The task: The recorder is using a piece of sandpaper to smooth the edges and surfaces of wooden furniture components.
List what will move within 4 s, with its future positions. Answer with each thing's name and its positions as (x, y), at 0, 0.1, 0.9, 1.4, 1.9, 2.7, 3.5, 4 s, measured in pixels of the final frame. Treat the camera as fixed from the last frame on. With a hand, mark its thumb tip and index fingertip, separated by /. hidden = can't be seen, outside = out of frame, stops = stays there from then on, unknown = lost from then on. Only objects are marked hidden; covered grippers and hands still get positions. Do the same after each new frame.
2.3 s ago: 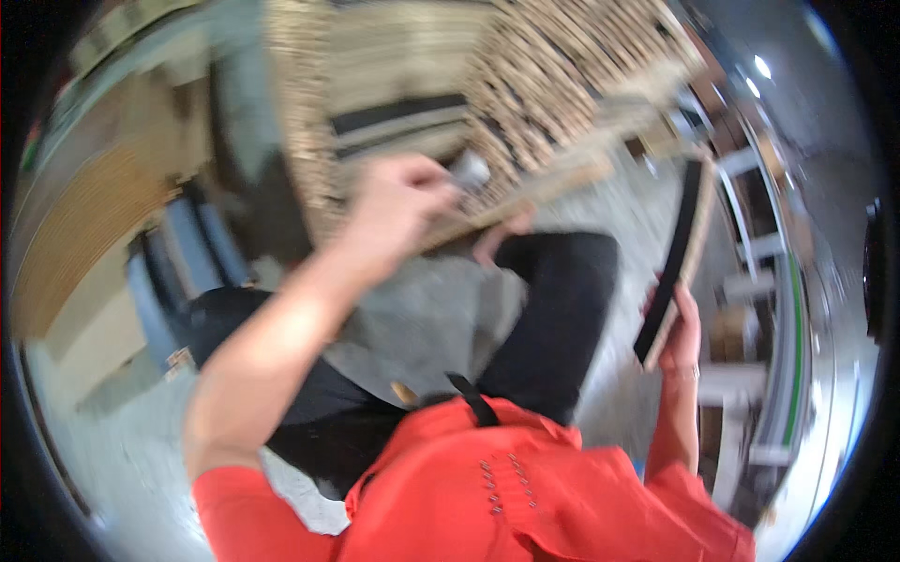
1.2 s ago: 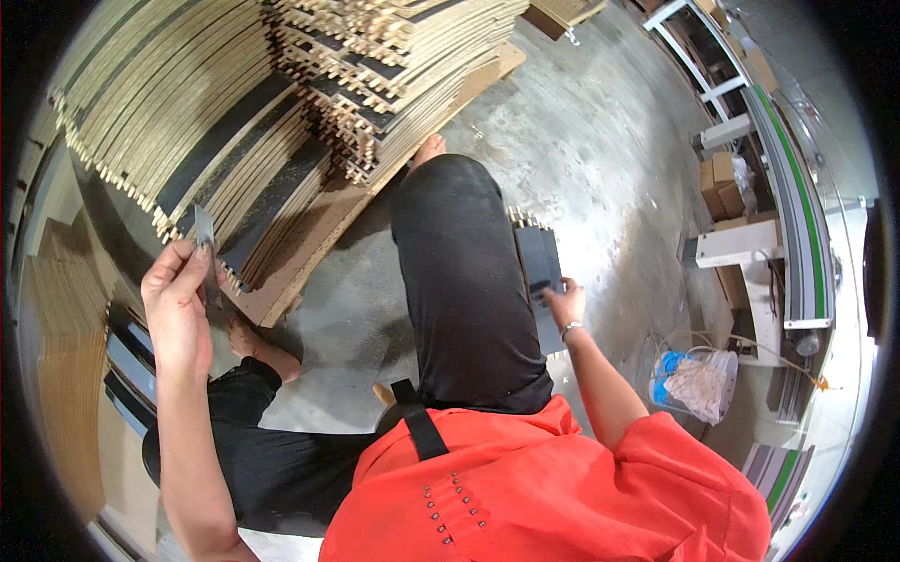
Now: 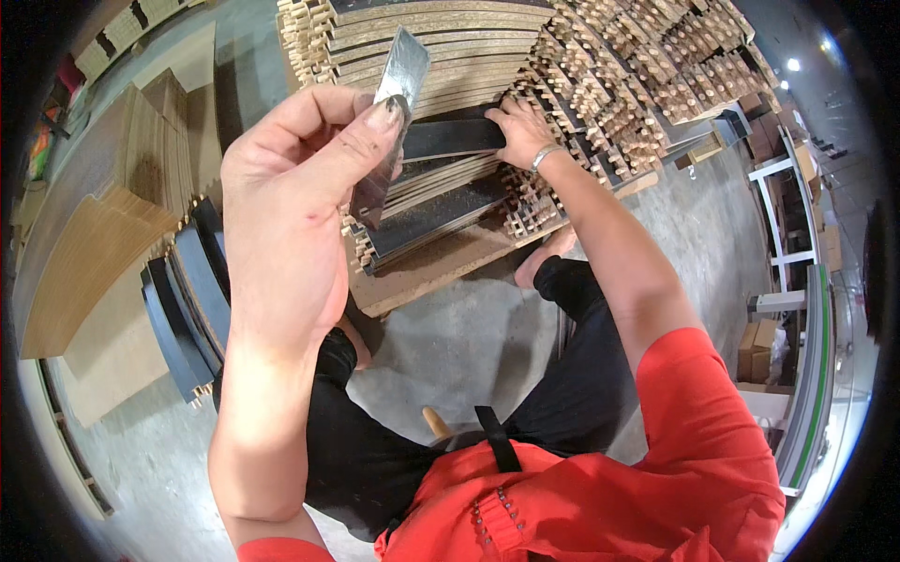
small metal scraper blade: (395, 105) (395, 102) (402, 173) hidden hidden hidden hidden hidden
black wooden panel with dowels: (443, 138) (448, 145) (464, 277) (464, 276) (471, 287) (471, 278) (490, 295) (487, 290)
left hand: (371, 114)/(392, 113) (373, 113)/(393, 113) (397, 193)/(400, 196) (475, 307)/(474, 304) (443, 267)/(442, 269) (465, 314)/(465, 315) (443, 267)/(441, 271) (417, 234)/(412, 236)
right hand: (509, 152)/(489, 112) (515, 163)/(503, 123) (485, 336)/(504, 300) (487, 343)/(510, 318) (480, 346)/(503, 323) (481, 341)/(505, 321) (509, 317)/(488, 331) (507, 318)/(486, 330)

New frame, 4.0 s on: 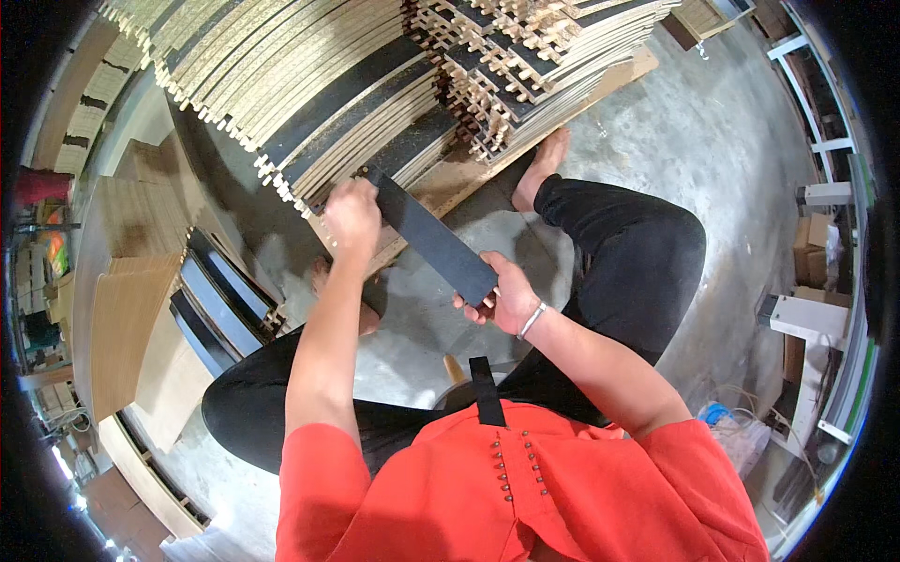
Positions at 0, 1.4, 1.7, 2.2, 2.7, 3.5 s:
black wooden panel with dowels: (429, 236) (651, 313) (663, 307) stops
left hand: (375, 192)/(372, 195) (358, 254)/(355, 259) (357, 252)/(354, 255) (358, 256)/(355, 259) (358, 261)/(355, 261) (358, 264)/(354, 267)
right hand: (485, 255)/(462, 274) (627, 354)/(644, 346) (636, 342)/(665, 326) (588, 332)/(630, 302) (572, 324)/(572, 302) (606, 318)/(607, 290)

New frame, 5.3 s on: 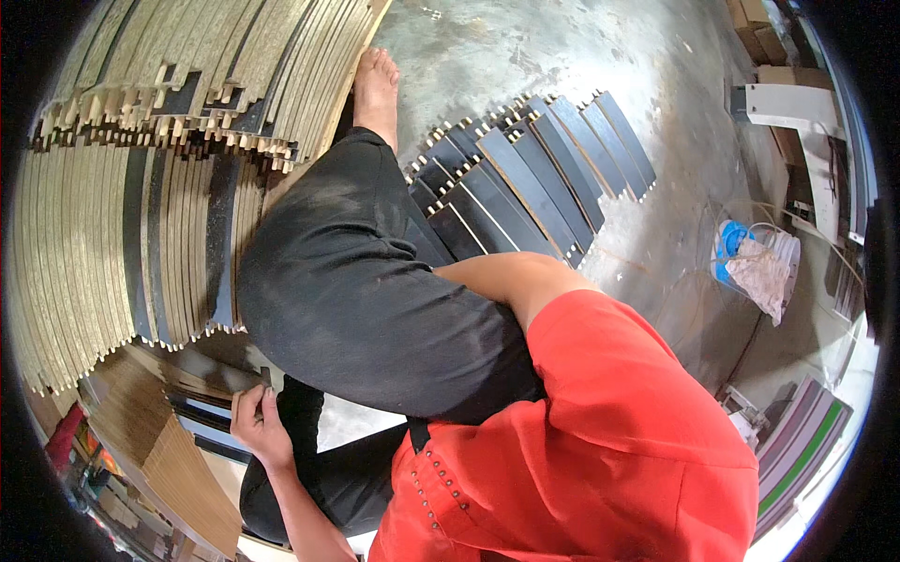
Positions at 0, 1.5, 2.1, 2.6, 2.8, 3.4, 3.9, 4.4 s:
small metal scraper blade: (266, 379) (276, 371) (275, 372) (274, 373) (276, 371) (261, 375) (220, 383) (247, 394)
black wooden panel with dowels: hidden hidden hidden hidden hidden hidden (113, 299) (146, 252)
pile of black wooden panels: (506, 190) (511, 186) (508, 184) (506, 185) (509, 185) (507, 177) (388, 259) (388, 259)
left hand: (264, 393)/(261, 389) (274, 388)/(270, 385) (274, 388)/(271, 387) (275, 386)/(272, 385) (276, 385)/(273, 384) (271, 390)/(268, 389) (233, 400)/(231, 399) (261, 405)/(249, 404)
right hand: (425, 279)/(403, 264) (521, 269)/(499, 265) (442, 274)/(410, 264) (444, 262)/(430, 264) (468, 268)/(452, 260) (490, 269)/(473, 269) (321, 68)/(274, 38) (185, 162)/(148, 144)

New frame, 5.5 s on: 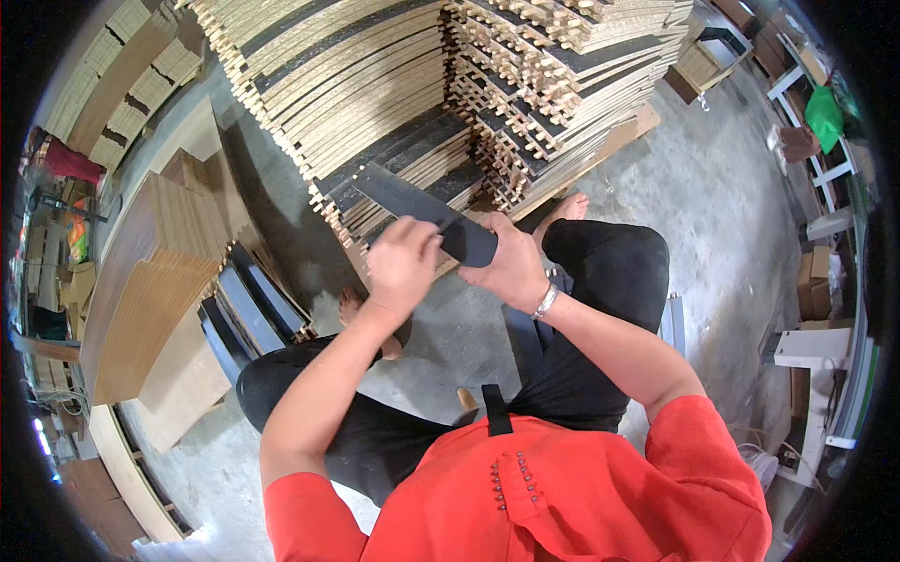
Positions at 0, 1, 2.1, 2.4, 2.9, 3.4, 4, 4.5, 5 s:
small metal scraper blade: hidden hidden hidden hidden hidden hidden (362, 209) (369, 230) (367, 239)
black wooden panel with dowels: (425, 215) (430, 220) (431, 234) (433, 236) (434, 228) (437, 219) (489, 213) (679, 303) (608, 332)
left hand: (426, 235)/(425, 234) (410, 213)/(407, 215) (377, 186)/(376, 193) (400, 214)/(402, 214) (379, 205)/(378, 208) (459, 247)/(458, 248) (364, 231)/(366, 233) (366, 238)/(366, 244) (361, 242)/(362, 248)
right hand: (468, 268)/(486, 230) (469, 280)/(486, 244) (486, 249)/(462, 270) (488, 253)/(463, 274) (490, 236)/(464, 263) (508, 209)/(476, 254) (544, 237)/(516, 262) (643, 363)/(648, 361) (598, 383)/(612, 375)

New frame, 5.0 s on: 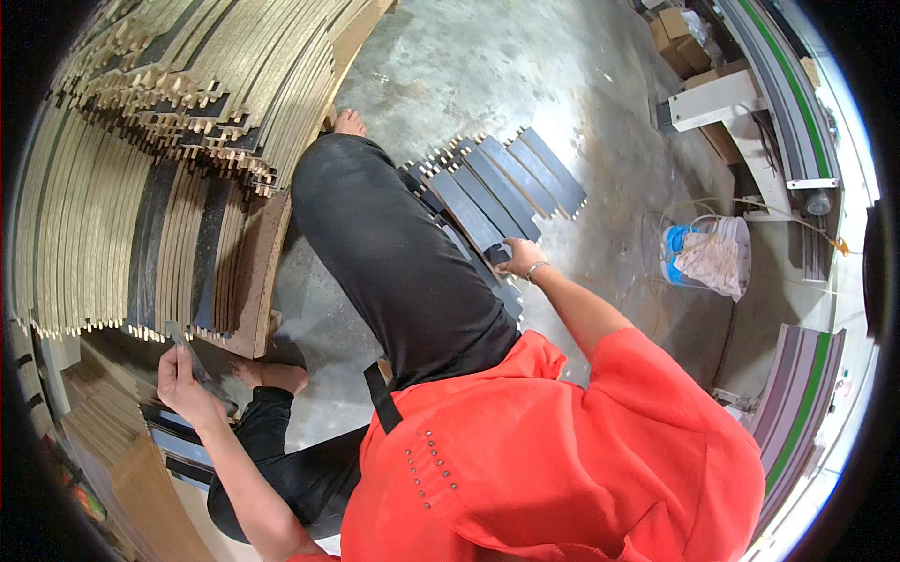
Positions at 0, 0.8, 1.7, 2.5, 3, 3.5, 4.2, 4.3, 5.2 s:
small metal scraper blade: (179, 339) (114, 383) (108, 383) (138, 351) (142, 339) (140, 326) (146, 349) (158, 334) hidden
black wooden panel with dowels: hidden (164, 242) (315, 275) (369, 281) (364, 280) (356, 278) (195, 257) (192, 252) (220, 286)
left hand: (176, 347)/(182, 349) (120, 393)/(122, 390) (114, 390)/(114, 386) (145, 362)/(148, 362) (152, 350)/(153, 353) (147, 340)/(150, 342) (154, 357)/(158, 358) (165, 347)/(168, 350) (244, 295)/(248, 298)
right hand: (496, 266)/(506, 248) (196, 172)/(168, 162) (282, 234)/(268, 236) (331, 264)/(325, 228) (333, 271)/(323, 230) (331, 267)/(326, 244) (237, 260)/(231, 196) (236, 261)/(233, 200) (306, 307)/(285, 282)

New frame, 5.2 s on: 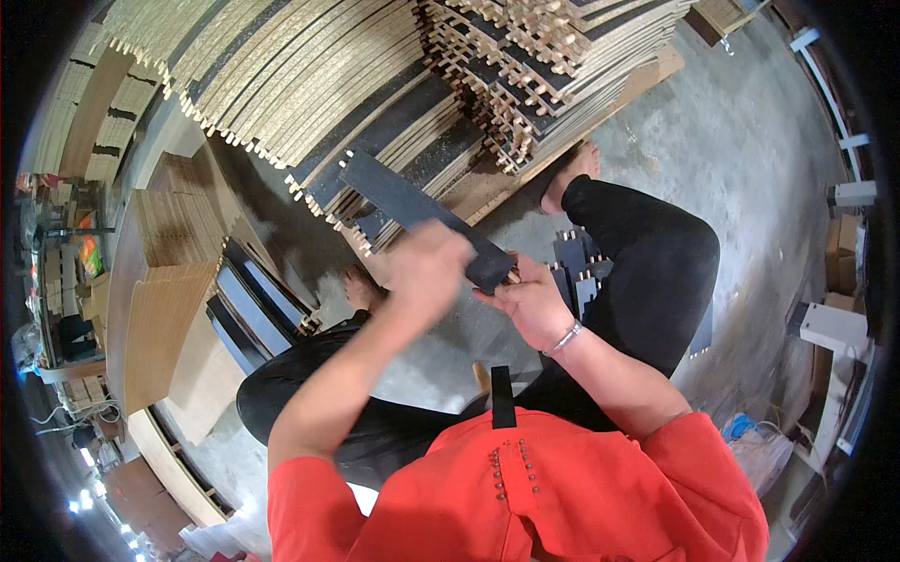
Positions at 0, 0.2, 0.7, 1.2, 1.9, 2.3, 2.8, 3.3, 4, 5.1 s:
small metal scraper blade: hidden hidden (406, 198) hidden hidden hidden (474, 289) (408, 254) (380, 261) (363, 248)
black wooden panel with dowels: (425, 218) (428, 223) (425, 218) (432, 219) (433, 223) (435, 220) (434, 207) (728, 217) (652, 304) hidden
left hand: (448, 244)/(449, 250) (416, 215)/(415, 216) (407, 215)/(405, 213) (343, 181)/(340, 185) (382, 177)/(384, 180) (411, 199)/(412, 199) (457, 296)/(456, 296) (395, 269)/(394, 270) (373, 268)/(373, 274) (360, 268)/(355, 274)
right hand: (496, 295)/(487, 259) (494, 296)/(483, 258) (493, 299)/(484, 249) (474, 284)/(495, 240) (492, 259)/(475, 278) (503, 259)/(486, 275) (515, 235)/(490, 259) (721, 399)/(675, 347) (634, 374)/(652, 355) (463, 119)/(444, 84)

